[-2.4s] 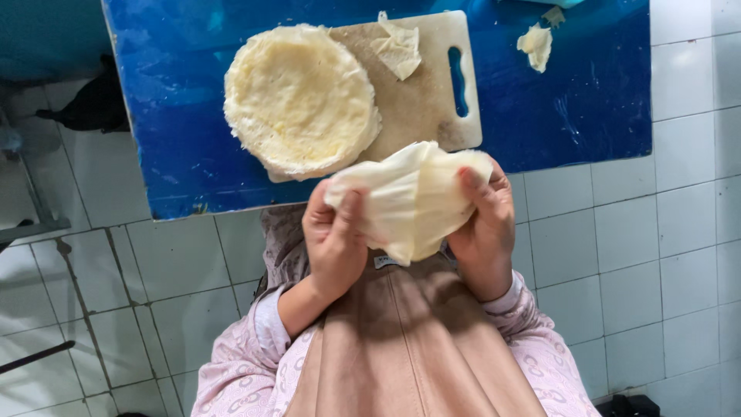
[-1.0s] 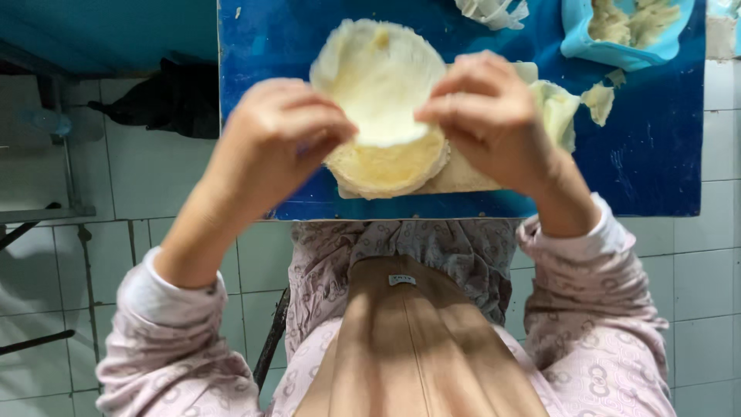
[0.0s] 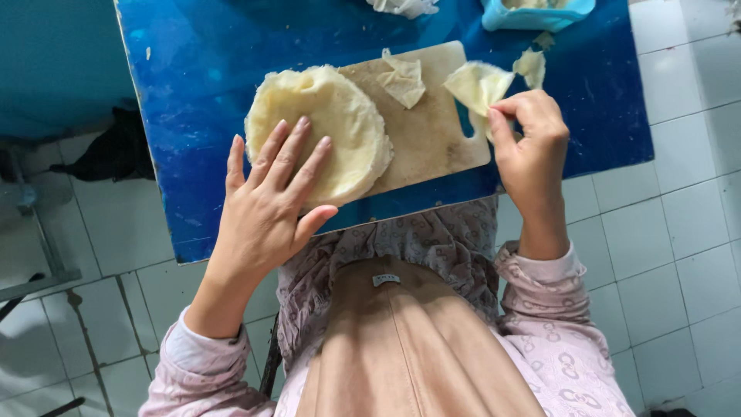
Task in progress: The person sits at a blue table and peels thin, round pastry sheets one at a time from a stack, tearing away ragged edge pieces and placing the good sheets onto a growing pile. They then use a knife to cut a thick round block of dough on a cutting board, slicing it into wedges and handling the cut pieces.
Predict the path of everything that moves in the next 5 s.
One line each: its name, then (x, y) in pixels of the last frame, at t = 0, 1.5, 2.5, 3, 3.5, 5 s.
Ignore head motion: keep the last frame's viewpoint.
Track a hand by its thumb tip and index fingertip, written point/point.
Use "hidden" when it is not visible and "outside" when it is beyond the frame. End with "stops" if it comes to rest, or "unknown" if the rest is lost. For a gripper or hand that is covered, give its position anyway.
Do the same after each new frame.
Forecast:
thin round pastry sheet: (479, 90) (322, 259) (307, 124) (313, 134) (313, 122) hidden
thick round stack of pastry sheets: (320, 139) (320, 139) (320, 139) (320, 139) (313, 134) (294, 44)
left hand: (339, 204)/(327, 139) (301, 228)/(311, 220) (310, 188)/(319, 172) (327, 207)/(321, 171) (335, 192)/(328, 158) (292, 82)/(292, 53)
right hand: (488, 111)/(499, 111) (338, 248)/(330, 222) (378, 154)/(374, 146) (362, 197)/(343, 162) (359, 178)/(345, 158) (417, 91)/(404, 75)

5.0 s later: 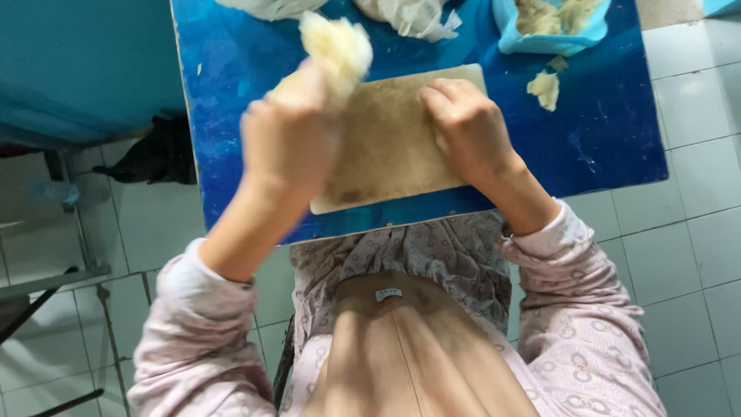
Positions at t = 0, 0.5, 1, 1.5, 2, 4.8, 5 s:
thick round stack of pastry sheets: (326, 64) (372, 134) (379, 144) (375, 146) (380, 148) (373, 143) (373, 143)
left hand: (321, 97)/(323, 72) (396, 162)/(394, 125) (352, 142)/(327, 109) (364, 167)/(361, 150) (368, 177)/(369, 146) (401, 197)/(384, 143) (347, 231)/(323, 196)
right hand: (436, 107)/(425, 93) (549, 111)/(548, 94) (383, 108)/(357, 77) (410, 136)/(412, 131) (381, 119)/(358, 118) unknown

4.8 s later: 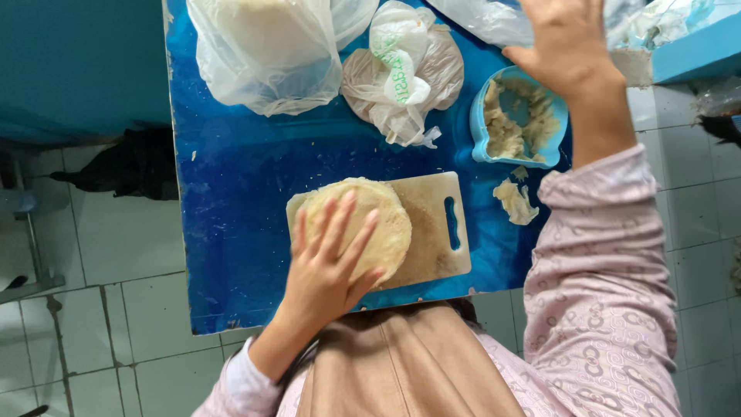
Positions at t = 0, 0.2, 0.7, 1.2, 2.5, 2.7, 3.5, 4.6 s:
green-handled knife: hidden (530, 50) (530, 50) (530, 50) (530, 50) (530, 50) (588, 94) (377, 250)
left hand: (377, 268)/(364, 220) (323, 295)/(303, 262) (319, 295)/(303, 274) (209, 310)/(186, 296) (221, 277)/(217, 269) (222, 276)/(219, 270) (239, 265)/(238, 257) (347, 253)/(319, 202)

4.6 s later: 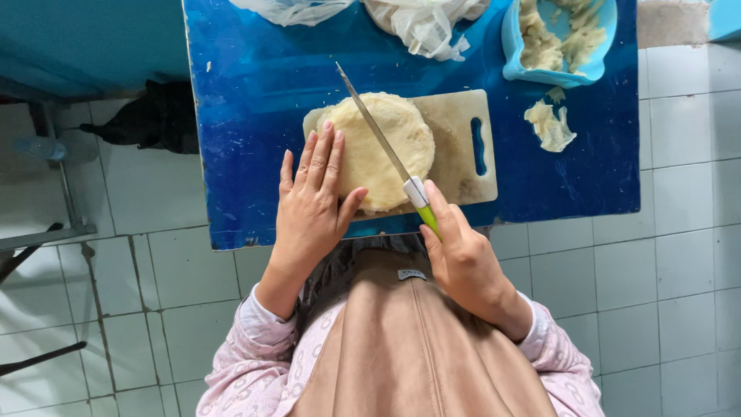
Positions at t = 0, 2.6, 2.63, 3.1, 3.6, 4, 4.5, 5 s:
green-handled knife: (396, 162) (388, 178) (388, 177) (392, 188) (389, 185) (386, 185) (397, 179) (394, 168)
left hand: (364, 191)/(336, 134) (402, 39)/(395, 23) (402, 39)/(395, 23) (412, 74)/(409, 25) (404, 80)/(402, 26) (397, 78)/(398, 31) (376, 46)/(372, 13) (373, 190)/(349, 141)
right hand: (425, 231)/(430, 184) (423, 249)/(408, 201) (423, 249)/(409, 202) (440, 268)/(416, 214) (440, 267)/(410, 206) (422, 261)/(418, 210) (431, 246)/(424, 191) (433, 245)/(410, 178)

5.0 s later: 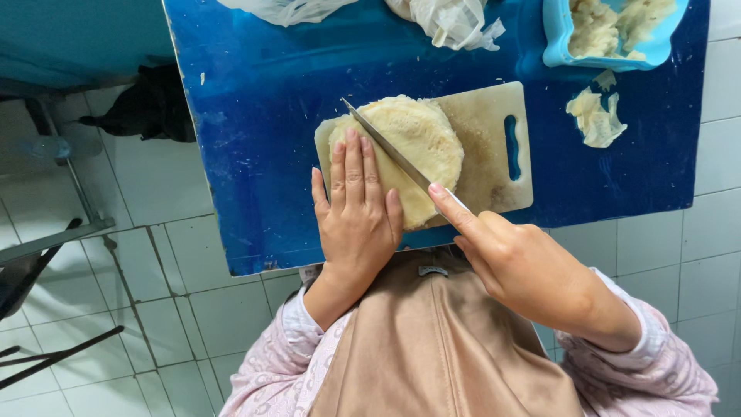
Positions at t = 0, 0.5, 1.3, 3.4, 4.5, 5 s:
green-handled knife: (417, 176) (401, 169) (402, 188) (419, 196) (415, 197) (421, 195)
left hand: (391, 188)/(362, 138) (385, 184)/(349, 136) (408, 202)/(355, 148) (456, 55)/(437, 12) (461, 65)/outside (419, 207)/(382, 164)
right hand: (460, 250)/(433, 180) (444, 238)/(418, 175) (456, 259)/(425, 204) (466, 266)/(448, 217) (463, 261)/(443, 215) (452, 246)/(439, 185)

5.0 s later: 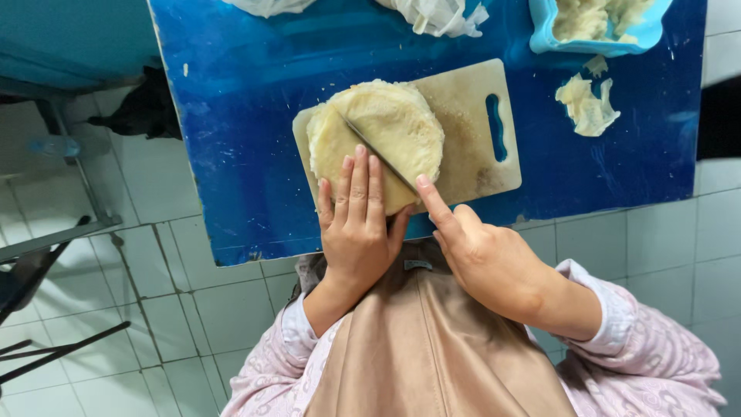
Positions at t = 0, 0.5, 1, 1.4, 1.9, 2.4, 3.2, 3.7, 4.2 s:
green-handled knife: (411, 188) (420, 202) (435, 215) (435, 216) (444, 220) (446, 221) (415, 178) (420, 188) (423, 198)
left hand: (410, 201)/(372, 156) (410, 205)/(376, 160) (407, 205)/(378, 159) (406, 204)/(377, 158) (408, 205)/(403, 182) (407, 203)/(400, 181) (388, 188)/(365, 146) (407, 200)/(373, 153) (408, 202)/(370, 155)
right hand: (444, 240)/(429, 177) (485, 273)/(431, 202) (490, 299)/(451, 221) (471, 290)/(455, 235) (461, 254)/(478, 251) (473, 264)/(485, 260) (437, 216)/(449, 207) (440, 226)/(453, 217) (445, 229)/(456, 223)

